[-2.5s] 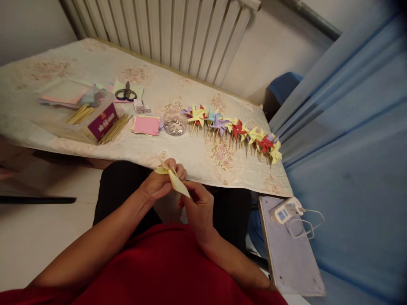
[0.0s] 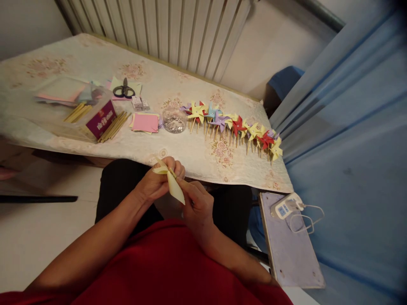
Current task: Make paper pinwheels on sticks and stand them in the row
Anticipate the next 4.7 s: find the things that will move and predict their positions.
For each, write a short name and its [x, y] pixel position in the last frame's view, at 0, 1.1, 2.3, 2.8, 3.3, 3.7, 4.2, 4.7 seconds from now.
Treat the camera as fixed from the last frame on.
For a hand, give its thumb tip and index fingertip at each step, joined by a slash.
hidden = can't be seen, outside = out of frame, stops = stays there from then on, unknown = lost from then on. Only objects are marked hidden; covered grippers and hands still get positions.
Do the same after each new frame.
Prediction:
yellow paper pinwheel on a stick: [170, 175] [173, 174] [188, 157] [188, 162] [185, 165] stops
left hand: [177, 167]/[170, 175] [179, 173]/[172, 175] [184, 163]/[182, 166] [176, 165]/[173, 153] [177, 169]/[176, 168] [177, 168]/[178, 166] [178, 168]/[177, 169] [179, 168]/[179, 164]
right hand: [183, 190]/[173, 180] [183, 191]/[175, 180] [193, 182]/[194, 185] [196, 186]/[196, 188] [196, 189]/[195, 190] [193, 190]/[193, 191] stops

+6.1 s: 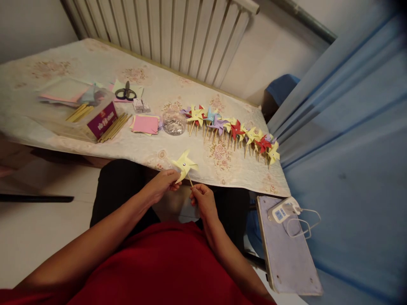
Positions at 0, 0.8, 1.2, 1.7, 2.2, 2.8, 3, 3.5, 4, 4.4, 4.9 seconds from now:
yellow paper pinwheel on a stick: [184, 164] [192, 158] [195, 143] [195, 141] [189, 144] [186, 147] [187, 147] [187, 146] [187, 146] [189, 141] [190, 142]
left hand: [183, 176]/[179, 181] [176, 172]/[172, 176] [174, 146]/[172, 150] [182, 130]/[182, 128] [180, 141]/[185, 140] [179, 145]/[180, 147] [179, 145]/[180, 148] [181, 144]/[180, 146] [176, 138]/[175, 138] [180, 143]/[180, 144] [187, 148]/[187, 147]
right hand: [191, 188]/[191, 190] [199, 179]/[199, 181] [205, 159]/[203, 161] [206, 153]/[203, 155] stops

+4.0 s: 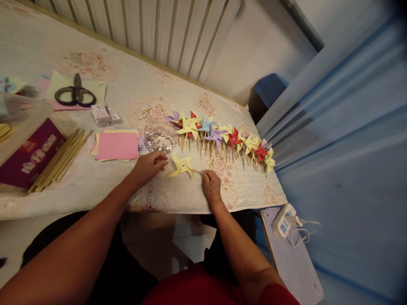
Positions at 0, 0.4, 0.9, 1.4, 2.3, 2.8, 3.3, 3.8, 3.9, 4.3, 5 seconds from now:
left hand: [168, 163]/[167, 162] [174, 168]/[174, 168] [182, 171]/[182, 169] [183, 168]/[182, 169] [185, 170]/[181, 170] [165, 161]/[169, 150] [168, 167]/[174, 165] [172, 171]/[172, 172] stops

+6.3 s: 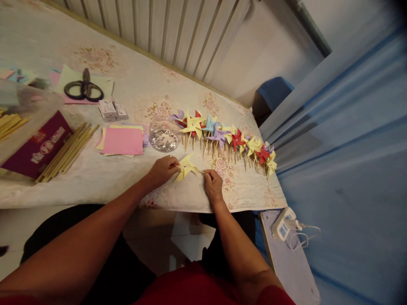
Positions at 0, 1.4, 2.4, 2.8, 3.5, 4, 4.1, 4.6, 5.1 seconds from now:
left hand: [179, 168]/[177, 169] [177, 171]/[175, 167] [181, 177]/[180, 172] [182, 178]/[183, 174] [176, 167]/[176, 162] [179, 168]/[179, 167] stops

